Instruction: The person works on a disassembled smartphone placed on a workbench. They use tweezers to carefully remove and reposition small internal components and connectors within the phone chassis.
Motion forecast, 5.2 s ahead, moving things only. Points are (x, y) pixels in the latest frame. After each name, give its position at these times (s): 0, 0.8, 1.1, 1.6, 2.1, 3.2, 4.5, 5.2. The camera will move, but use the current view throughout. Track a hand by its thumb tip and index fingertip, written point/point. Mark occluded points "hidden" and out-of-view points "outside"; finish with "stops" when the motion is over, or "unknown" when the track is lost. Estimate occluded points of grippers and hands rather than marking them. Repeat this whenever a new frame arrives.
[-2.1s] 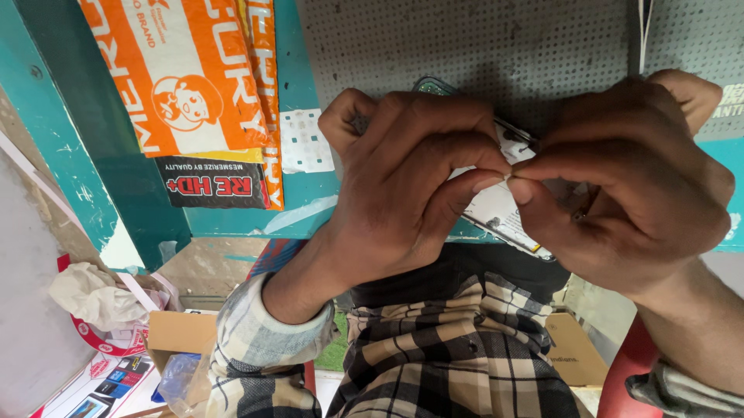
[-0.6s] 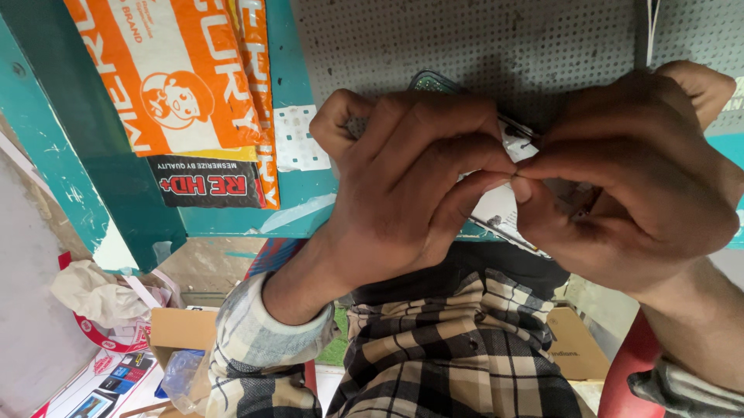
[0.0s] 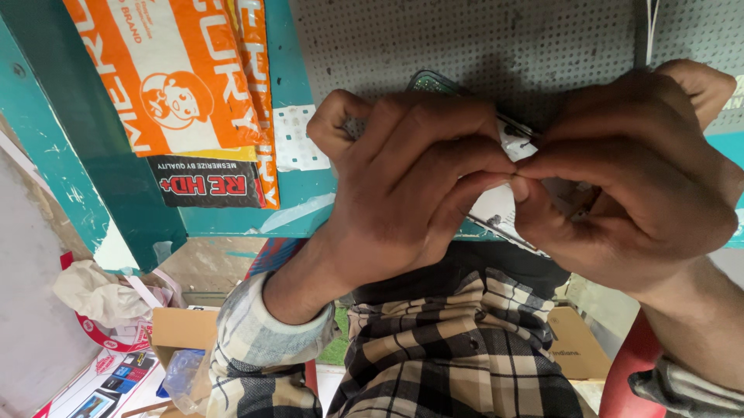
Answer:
opened smartphone with white battery: (493, 186) (493, 186) (493, 186) (493, 186) (493, 186) (493, 186) (484, 175) (503, 164)
thin black cable: (515, 173) (513, 172) (518, 165) (515, 127) (507, 101) (504, 93) (536, 146) (536, 146)
left hand: (508, 174)/(500, 153) (508, 178)/(500, 154) (493, 167)/(494, 136) (450, 118)/(452, 87) (455, 115)/(452, 80) (456, 103)/(468, 60) (446, 118)/(457, 85) (437, 119)/(450, 87)
right hand: (512, 178)/(537, 163) (515, 172)/(541, 158) (520, 169)/(539, 154) (531, 143)/(543, 126) (533, 129)/(538, 113) (513, 118)/(531, 98) (550, 244)/(617, 204) (522, 240)/(577, 177)

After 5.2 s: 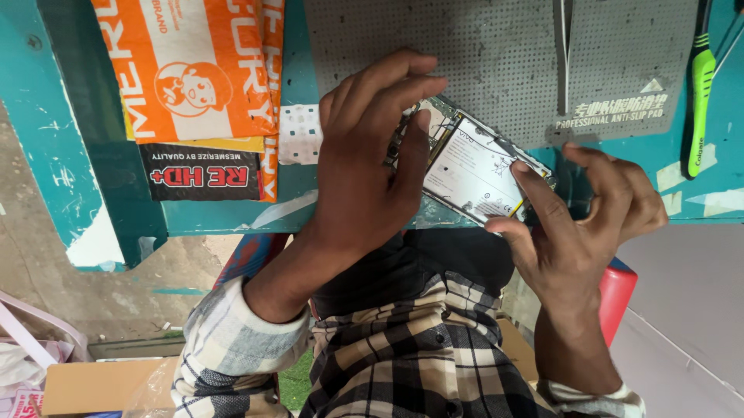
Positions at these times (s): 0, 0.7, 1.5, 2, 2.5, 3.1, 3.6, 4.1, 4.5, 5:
metal tweezers: (564, 46) (564, 46) (564, 46) (564, 46) (650, 79) (535, 255) (514, 230) (520, 227) (526, 222) (530, 224)
thin black cable: (493, 142) (493, 142) (493, 142) (493, 142) (493, 142) (493, 142) (493, 142) (492, 141) (493, 108) (478, 109)
left hand: (419, 118)/(433, 91) (462, 139)/(464, 134) (450, 144)/(455, 132) (402, 119)/(418, 90) (389, 137)/(409, 103) (411, 147)/(422, 122) (406, 145)/(421, 118) (406, 144)/(422, 117) (406, 149)/(424, 119) (411, 151)/(429, 124)
right hand: (481, 225)/(517, 173) (480, 223)/(510, 175) (465, 220)/(493, 171) (560, 145)/(582, 113) (630, 113)/(633, 107) (520, 254)/(532, 240) (500, 231)/(513, 223) (506, 232)/(520, 224) (513, 221)/(526, 216) (515, 224)/(528, 215)

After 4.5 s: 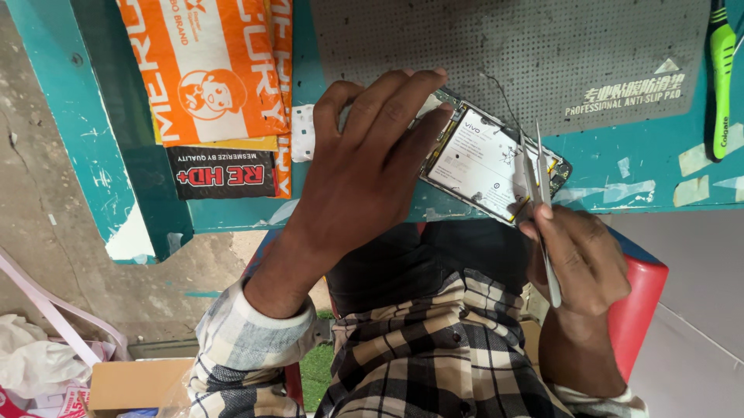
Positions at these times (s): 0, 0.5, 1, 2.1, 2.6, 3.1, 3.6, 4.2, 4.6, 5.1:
metal tweezers: (542, 211) (546, 213) (562, 213) (654, 165) (629, 94) (623, 88) (614, 94) (611, 97) (618, 99) (615, 76)
thin black cable: (503, 98) (488, 100) (515, 104) (493, 91) (486, 80) (485, 83) hidden hidden hidden hidden
left hand: (417, 142)/(433, 112) (421, 144)/(438, 116) (489, 164)/(489, 125) (487, 175)/(490, 146) (488, 185)/(481, 165) (497, 181)/(487, 160) (497, 183)/(485, 161) (493, 187)/(485, 162) stops
right hand: (530, 213)/(543, 207) (533, 216)/(544, 206) (543, 212)/(560, 206) (648, 177)/(653, 155) (659, 95)/(636, 108) (646, 83)/(619, 97) (641, 87)/(613, 101) (637, 89)/(607, 103) (649, 100)/(624, 112) (607, 130)/(600, 102)

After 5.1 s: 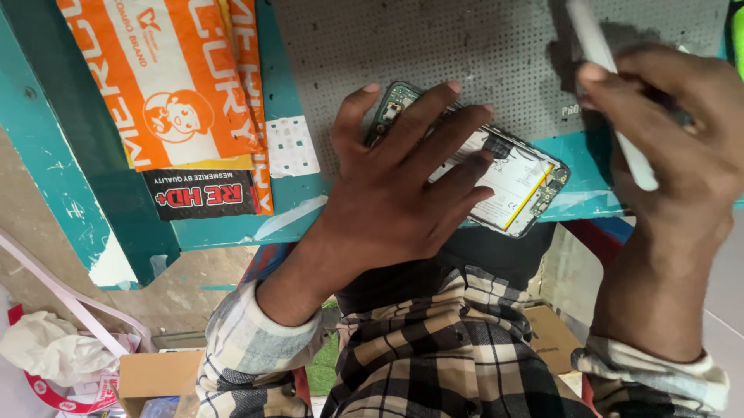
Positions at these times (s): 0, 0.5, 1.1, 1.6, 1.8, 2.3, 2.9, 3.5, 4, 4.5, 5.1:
metal tweezers: (607, 81) (563, 44) stops
right hand: (609, 125)/(599, 97) (562, 202)/(575, 160) (501, 239)/(535, 157) (501, 240)/(536, 159) (502, 246)/(540, 162) (500, 244)/(536, 163) (493, 233)/(531, 150) (483, 229)/(516, 141) (493, 230)/(536, 146) (488, 234)/(520, 146) (477, 231)/(503, 129)

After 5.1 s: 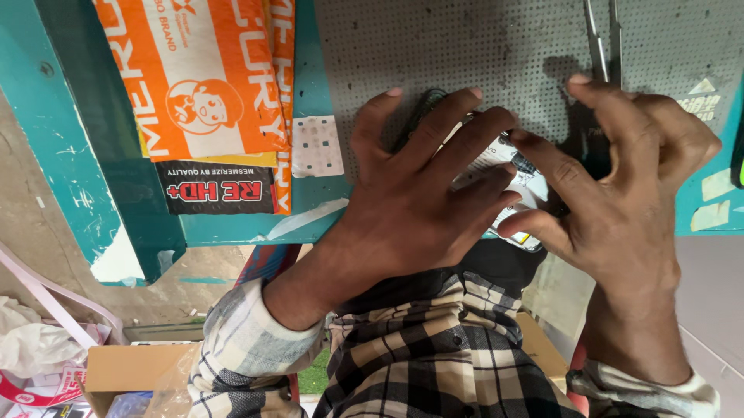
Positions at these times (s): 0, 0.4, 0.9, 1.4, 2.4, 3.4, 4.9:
left hand: (508, 201)/(499, 178) (501, 200)/(497, 182) (498, 202)/(485, 187) (501, 201)/(495, 181) (504, 197)/(495, 185) (513, 196)/(507, 178) (510, 193)/(495, 187)
right hand: (495, 243)/(524, 144) (508, 233)/(555, 138) (511, 254)/(554, 179) (506, 248)/(547, 170) (502, 230)/(528, 142) (497, 208)/(532, 110) (491, 226)/(519, 112)

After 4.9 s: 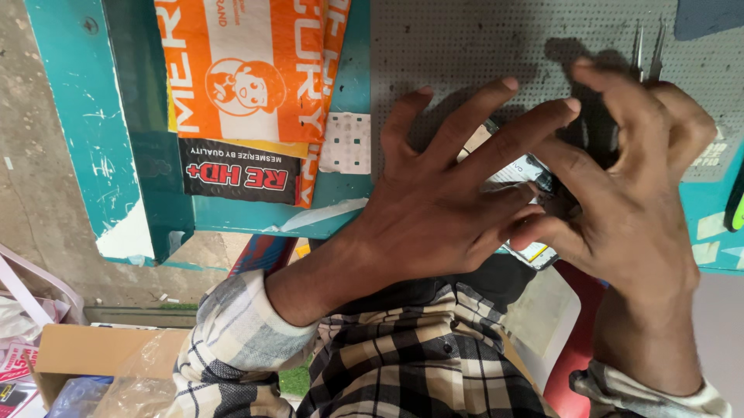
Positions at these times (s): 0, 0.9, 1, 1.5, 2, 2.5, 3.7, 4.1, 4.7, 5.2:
left hand: (524, 213)/(508, 205) (511, 214)/(500, 198) (516, 216)/(499, 199) (513, 185)/(516, 159) (452, 192)/(499, 99) (445, 216)/(495, 130) (460, 227)/(497, 129) (465, 220)/(496, 134) (463, 222)/(482, 136) (461, 217)/(478, 134)
right hand: (503, 243)/(538, 137) (494, 254)/(530, 138) (497, 254)/(528, 141) (515, 239)/(572, 140) (477, 269)/(529, 143) (472, 268)/(534, 142) (480, 224)/(519, 131) (479, 229)/(520, 140) (479, 234)/(519, 143) (482, 235)/(517, 142)

